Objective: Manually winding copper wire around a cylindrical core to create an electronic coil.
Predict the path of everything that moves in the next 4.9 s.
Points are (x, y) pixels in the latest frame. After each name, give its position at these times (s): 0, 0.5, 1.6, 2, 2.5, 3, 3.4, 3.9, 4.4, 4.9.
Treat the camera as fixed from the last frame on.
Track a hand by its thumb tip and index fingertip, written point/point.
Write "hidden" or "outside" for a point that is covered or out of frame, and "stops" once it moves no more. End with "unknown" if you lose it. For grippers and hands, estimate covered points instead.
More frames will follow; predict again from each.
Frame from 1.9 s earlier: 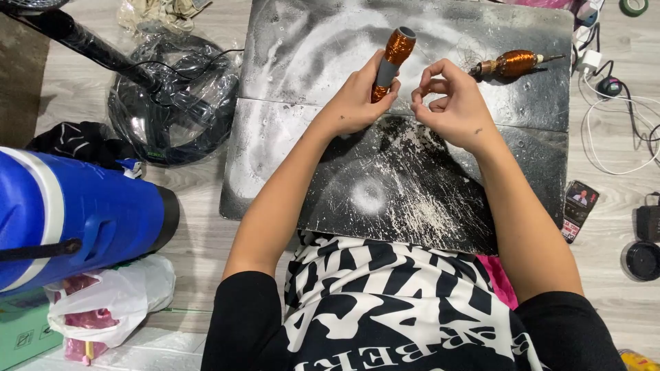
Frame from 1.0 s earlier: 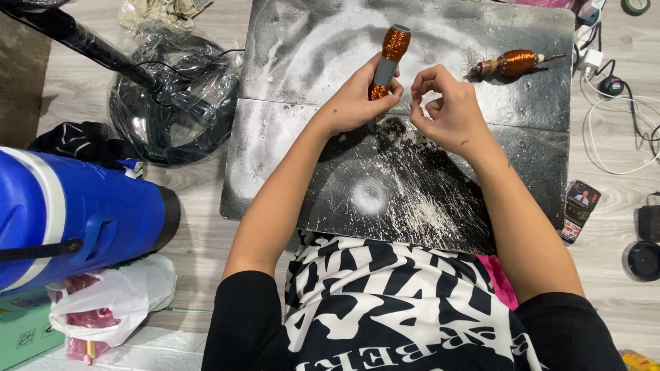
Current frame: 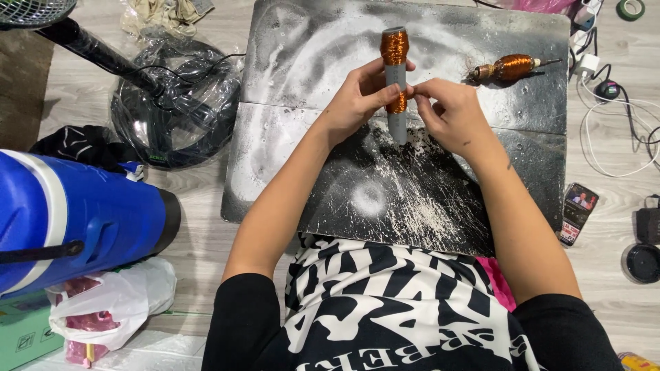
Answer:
gray tube wound with copper wire: (396, 81) (394, 75) (396, 72) (393, 69) (395, 70) (392, 76) (388, 76) (385, 72) (378, 69) (386, 74)
left hand: (404, 94)/(413, 67) (393, 87)/(395, 58) (404, 88)/(408, 54) (401, 81)/(402, 41) (401, 83)/(406, 53) (390, 76)/(408, 59) (408, 97)/(406, 61) (405, 94)/(402, 60) (400, 89)/(396, 49) (399, 91)/(403, 65)
right hand: (421, 99)/(411, 96) (405, 111)/(392, 103) (429, 84)/(424, 80) (431, 86)/(424, 82) (432, 86)/(425, 81) (422, 93)/(418, 89) (421, 94)/(418, 91) (423, 94)/(420, 76) (425, 94)/(425, 71) (415, 101)/(420, 73)

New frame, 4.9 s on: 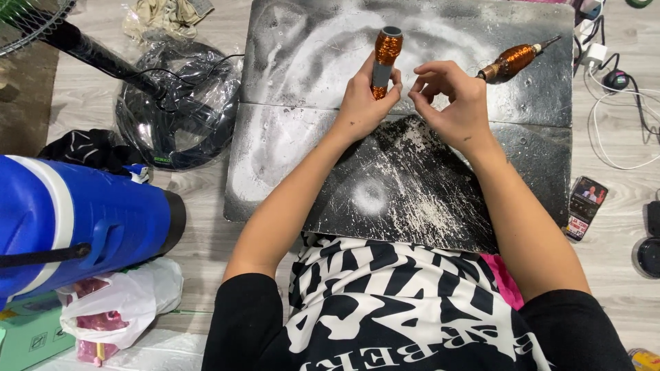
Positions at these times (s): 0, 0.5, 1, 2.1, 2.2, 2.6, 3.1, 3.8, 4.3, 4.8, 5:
left hand: (397, 88)/(400, 61) (386, 79)/(390, 50) (395, 90)/(399, 56) (398, 95)/(405, 56) (398, 95)/(404, 59) (398, 95)/(405, 59) (395, 86)/(399, 60) (394, 93)/(401, 59) stops
right hand: (412, 98)/(416, 69) (430, 93)/(426, 64) (416, 91)/(410, 72) (422, 88)/(415, 64) (422, 89)/(414, 65) (419, 96)/(412, 73) (421, 103)/(413, 71) (411, 98)/(406, 71) (410, 103)/(406, 82) stops

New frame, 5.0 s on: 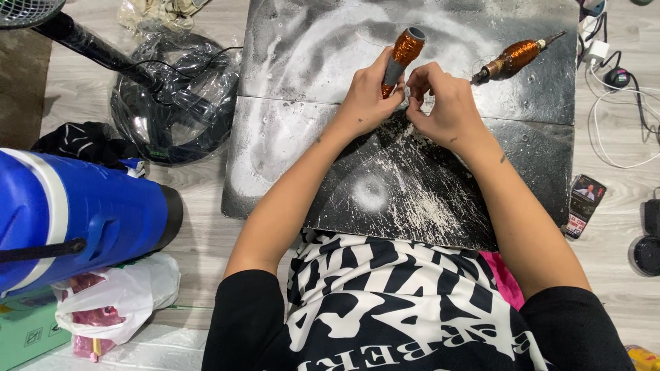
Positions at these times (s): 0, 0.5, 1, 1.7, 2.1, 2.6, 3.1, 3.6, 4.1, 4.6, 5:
gray tube wound with copper wire: (397, 68) (385, 60) (397, 70) (392, 63) (387, 60) (383, 58) (382, 59) (380, 66) (391, 66) (402, 71) (382, 47)
left hand: (401, 90)/(408, 52) (389, 80)/(397, 47) (400, 93)/(408, 56) (398, 86)/(406, 45) (394, 80)/(399, 42) (392, 79)/(392, 39) (395, 81)/(394, 37) (383, 61)/(401, 49) (392, 67)/(403, 44) (401, 85)/(404, 50) (393, 56)/(385, 31)
right hand: (415, 103)/(413, 81) (415, 101)/(413, 80) (413, 97)/(411, 81) (418, 96)/(414, 77) (419, 99)/(416, 80) (423, 92)/(421, 75) (418, 89)/(414, 64) (409, 89)/(412, 85) (429, 80)/(432, 78) (408, 100)/(399, 90) (404, 101)/(395, 95)

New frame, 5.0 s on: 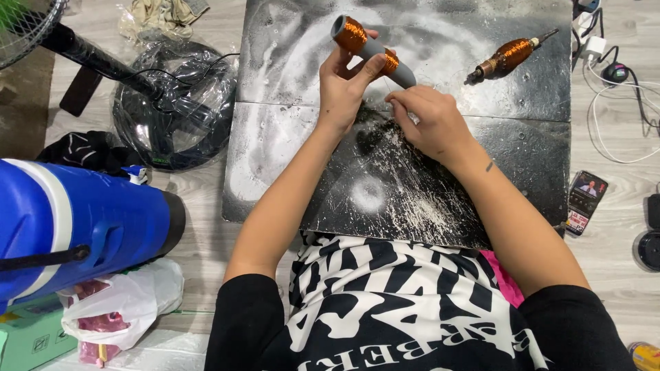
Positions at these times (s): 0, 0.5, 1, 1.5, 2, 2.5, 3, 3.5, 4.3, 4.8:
gray tube wound with copper wire: (374, 53) (386, 62) (386, 70) (388, 66) (387, 63) (393, 57) (385, 58) (371, 54) (361, 49) (355, 47)
left hand: (385, 61)/(377, 37) (398, 67)/(399, 44) (391, 70)/(401, 45) (384, 63)/(404, 45) (404, 84)/(407, 40) (394, 74)/(395, 44) (398, 80)/(393, 49) (391, 71)/(378, 40) (378, 64)/(372, 33) (372, 61)/(366, 32)
right hand: (397, 105)/(388, 99) (416, 85)/(409, 81) (415, 84)/(408, 81) (414, 88)/(410, 80) (415, 86)/(412, 81) (413, 86)/(413, 60) (409, 88)/(412, 61) (412, 93)/(412, 57) (419, 81)/(418, 66) (450, 56)/(446, 46)

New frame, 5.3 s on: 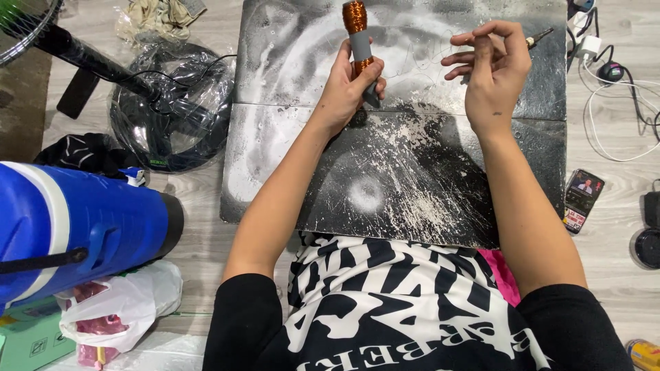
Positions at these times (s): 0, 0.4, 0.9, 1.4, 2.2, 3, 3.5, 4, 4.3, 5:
gray tube wound with copper wire: (362, 53) (362, 52) (360, 53) (359, 51) (348, 48) stops
left hand: (380, 66)/(372, 36) (381, 65)/(372, 37) (381, 64)/(370, 38) (379, 64)/(370, 40) (369, 59)/(357, 36) stops
right hand: (477, 35)/(480, 31) (492, 30)/(495, 22) (535, 16)/(521, 10) (518, 31)/(522, 7) (569, 39)/(576, 70) (655, 28)/outside outside outside outside/(647, 23) outside/(645, 48)

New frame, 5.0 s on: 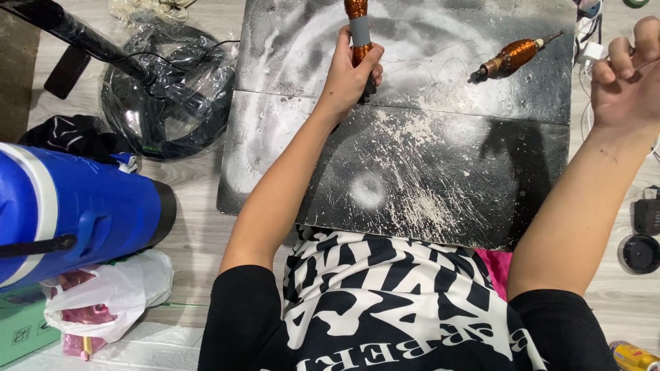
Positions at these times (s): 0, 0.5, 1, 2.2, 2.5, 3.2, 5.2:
right hand: outside/(653, 55) outside/(649, 39) outside/(642, 65) outside/(649, 38) outside/(648, 49) (642, 43)/(622, 33) outside

